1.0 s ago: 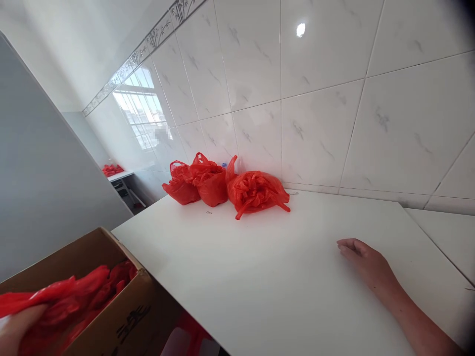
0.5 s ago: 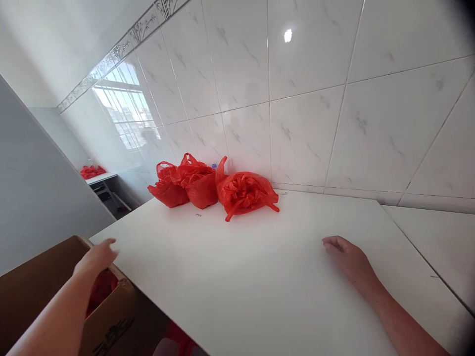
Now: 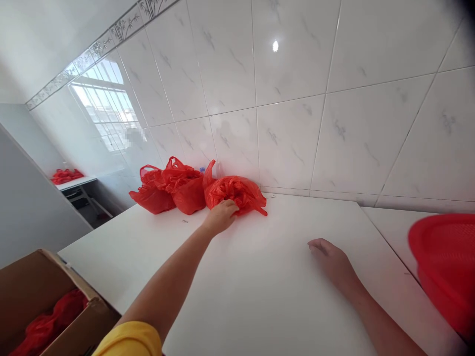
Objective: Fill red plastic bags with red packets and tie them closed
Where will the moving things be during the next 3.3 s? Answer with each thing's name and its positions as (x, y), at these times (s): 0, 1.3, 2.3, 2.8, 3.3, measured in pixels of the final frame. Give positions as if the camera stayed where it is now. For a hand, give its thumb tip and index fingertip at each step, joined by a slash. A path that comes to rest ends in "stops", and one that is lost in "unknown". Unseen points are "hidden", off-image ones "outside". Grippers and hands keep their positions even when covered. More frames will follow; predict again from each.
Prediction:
red plastic bag: hidden (267, 231) (313, 257) (318, 255) (327, 287)
left hand: (233, 215)/(238, 211) (238, 211)/(240, 198) (278, 234)/(278, 236) (260, 228)/(266, 229) (310, 252)/(303, 243)
right hand: (314, 248)/(309, 248) (308, 276)/(297, 266) (388, 256)/(362, 247) (353, 265)/(346, 265) (333, 286)/(316, 281)

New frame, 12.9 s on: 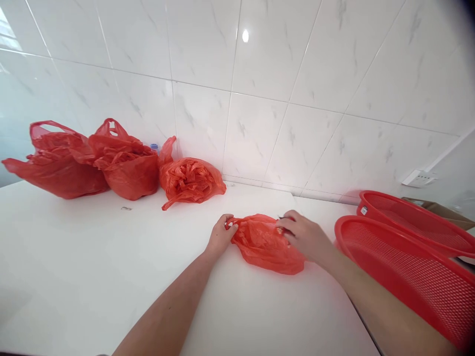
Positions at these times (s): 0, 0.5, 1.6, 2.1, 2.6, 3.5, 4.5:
red plastic bag: (267, 244) (266, 243) (276, 233) (269, 225) (266, 229) (274, 236) (277, 255)
small red packets: (282, 227) (261, 235) (277, 234) hidden hidden hidden hidden
left hand: (236, 224)/(235, 217) (236, 223)/(234, 216) (235, 186)/(238, 181) (248, 232)/(246, 206) (244, 216)/(246, 213) (253, 221)/(254, 214) (261, 224)/(260, 224)
right hand: (289, 232)/(278, 232) (294, 231)/(293, 222) (321, 225)/(317, 217) (312, 226)/(308, 217) (299, 223)/(288, 220) (299, 233)/(288, 224) (299, 231)/(279, 228)

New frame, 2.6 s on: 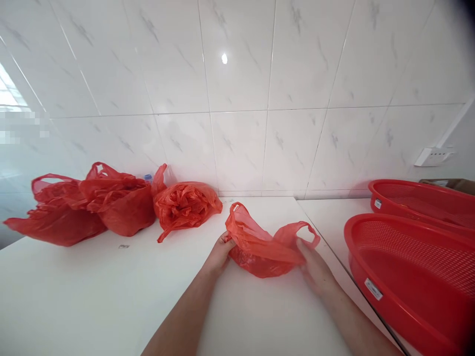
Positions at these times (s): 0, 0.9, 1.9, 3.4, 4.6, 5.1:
red plastic bag: (266, 249) (273, 258) (278, 282) (284, 282) (287, 290) (272, 267)
left hand: (239, 238)/(242, 234) (247, 244)/(250, 234) (257, 246)/(257, 246) (268, 257)/(274, 260) (277, 269)/(273, 275) (247, 245)/(250, 246)
right hand: (300, 238)/(289, 234) (299, 251)/(288, 241) (297, 250)/(278, 246) (291, 248)/(286, 252) (293, 261)/(286, 258) (309, 243)/(305, 236)

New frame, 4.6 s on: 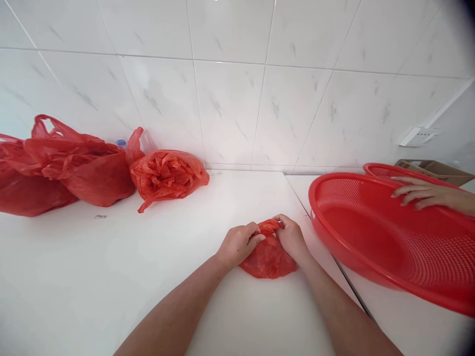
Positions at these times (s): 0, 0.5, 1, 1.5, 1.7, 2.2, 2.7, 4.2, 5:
red plastic bag: (268, 253) (256, 234) (244, 219) (236, 215) (226, 214) (154, 209) (66, 244) (60, 251) (60, 251)
red plastic bag: hidden hidden hidden hidden hidden hidden hidden (209, 213) (246, 237)
left hand: (260, 236)/(256, 241) (233, 215)/(236, 215) (206, 205)/(206, 207) (248, 231)/(247, 209) (238, 228)/(235, 216) (154, 202)/(149, 198) (129, 211)/(91, 204) (194, 199)/(193, 190) (237, 243)/(238, 205)
right hand: (275, 229)/(270, 226) (293, 212)/(290, 207) (292, 214)/(293, 212) (251, 246)/(243, 229) (252, 242)/(246, 230) (255, 239)/(249, 231) (255, 239)/(249, 232) (220, 212)/(212, 210) (266, 208)/(264, 212)

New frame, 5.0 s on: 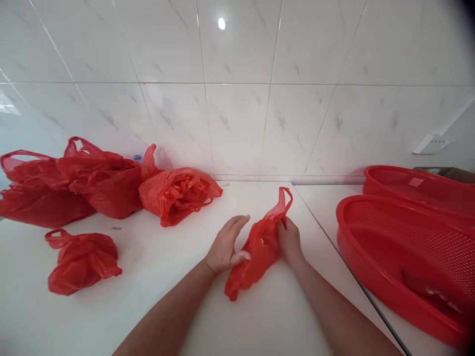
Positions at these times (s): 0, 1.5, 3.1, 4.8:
red plastic bag: (258, 251) (269, 239) (259, 221) (249, 224)
left hand: (251, 258)/(250, 218) (256, 254)/(253, 258) (264, 261)/(264, 237) (235, 219)/(236, 211)
right hand: (278, 220)/(275, 224) (268, 226)/(268, 229) (266, 232)/(265, 221) (274, 226)/(268, 217)

